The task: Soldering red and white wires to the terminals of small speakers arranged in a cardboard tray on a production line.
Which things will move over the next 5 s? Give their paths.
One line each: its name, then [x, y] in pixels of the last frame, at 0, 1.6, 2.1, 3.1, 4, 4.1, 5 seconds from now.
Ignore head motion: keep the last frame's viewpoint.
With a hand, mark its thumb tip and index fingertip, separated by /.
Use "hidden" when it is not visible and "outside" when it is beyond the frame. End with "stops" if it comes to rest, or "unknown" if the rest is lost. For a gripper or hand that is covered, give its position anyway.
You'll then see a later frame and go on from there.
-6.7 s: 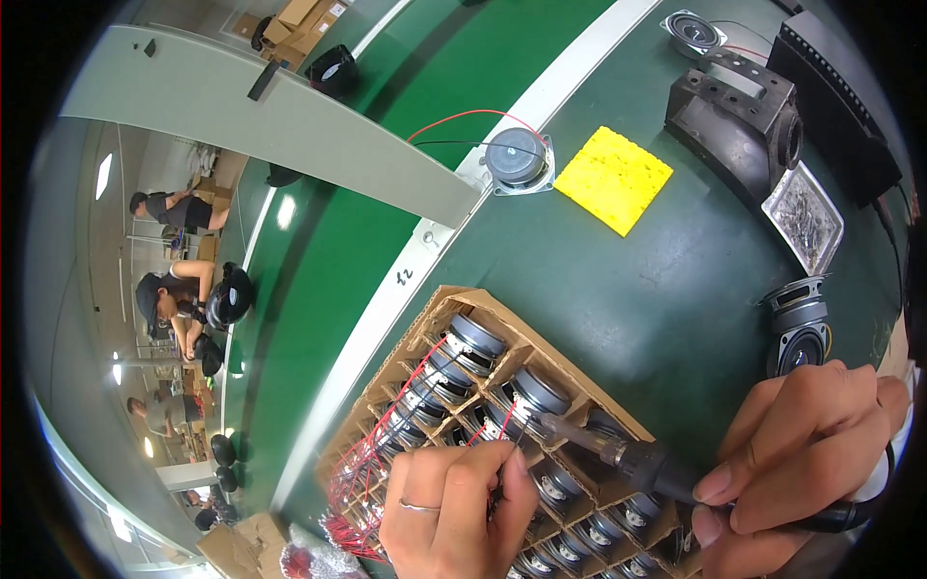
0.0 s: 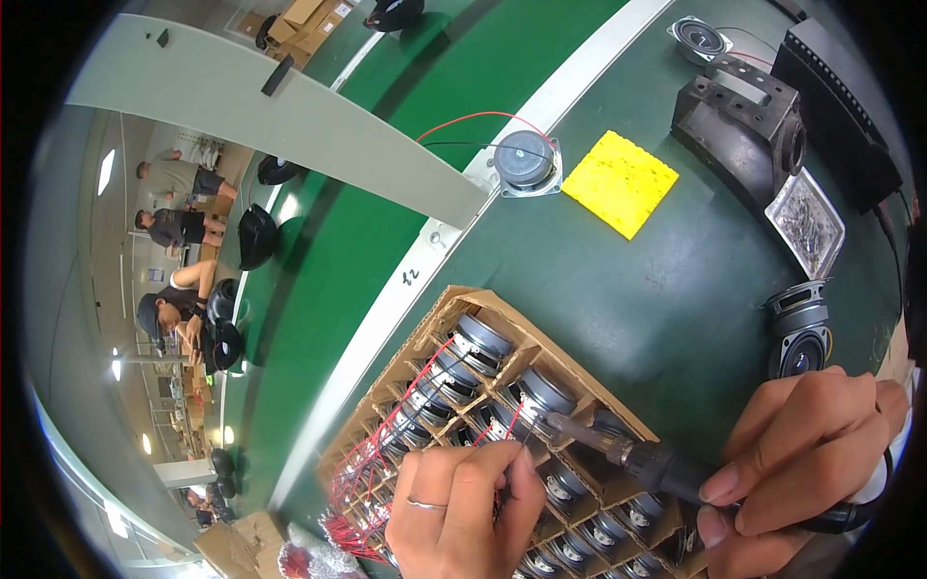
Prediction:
right hand: [695, 500]/[744, 504] [762, 551]/[762, 544] [773, 528]/[742, 520] [693, 536]/[734, 525] stops

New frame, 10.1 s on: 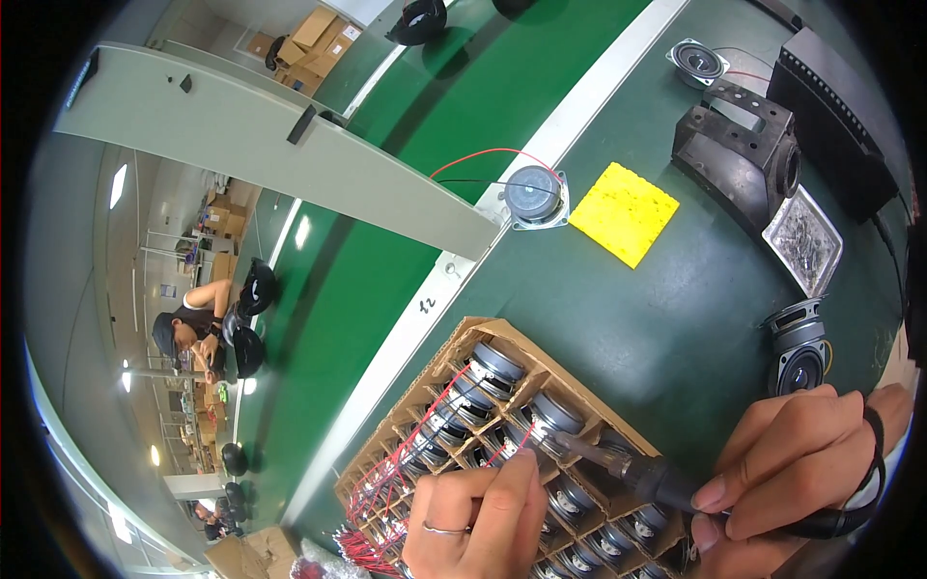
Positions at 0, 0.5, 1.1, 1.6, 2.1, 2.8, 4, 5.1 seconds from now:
black soldering iron: [675, 486] [676, 486] [676, 486] [676, 486] [678, 485] [677, 484] [711, 395] [702, 383]
red and black wire pair: hidden [525, 441] [524, 442] [525, 440] [526, 442] [524, 441] [529, 440] [515, 458]
right hand: [687, 546]/[727, 532] [689, 549]/[724, 537] [683, 545]/[722, 532] [684, 540]/[722, 533] [692, 539]/[734, 534] [695, 527]/[728, 537] [717, 487]/[764, 475] [719, 503]/[757, 465]

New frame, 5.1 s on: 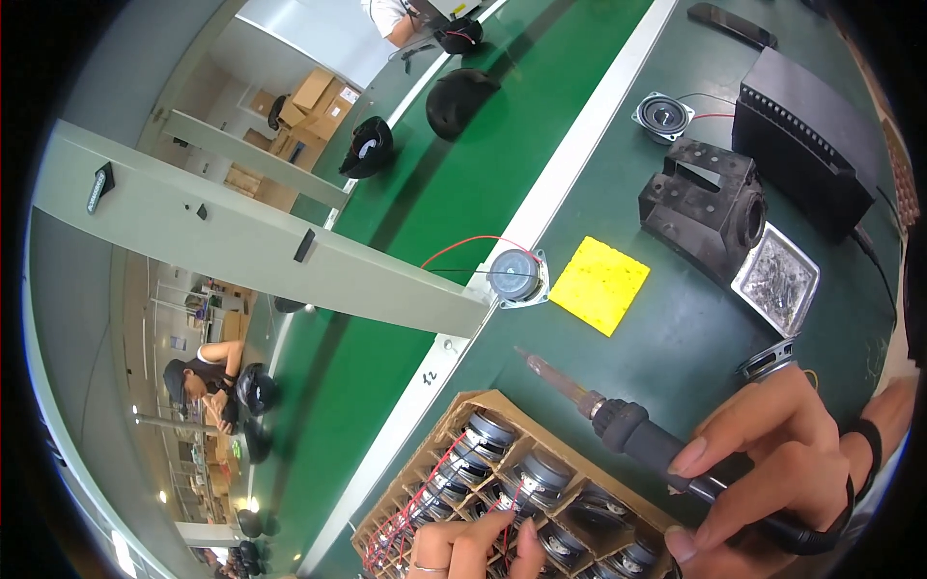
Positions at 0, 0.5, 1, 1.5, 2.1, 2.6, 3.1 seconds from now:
black soldering iron: [656, 447] [660, 452] [658, 448] [661, 457] [664, 468] [863, 308] [868, 288]
left hand: [522, 526]/[508, 515] [515, 525]/[510, 517] [515, 525]/[509, 515] [515, 525]/[509, 515] [483, 521]/[466, 511] [341, 543]/[339, 546] outside

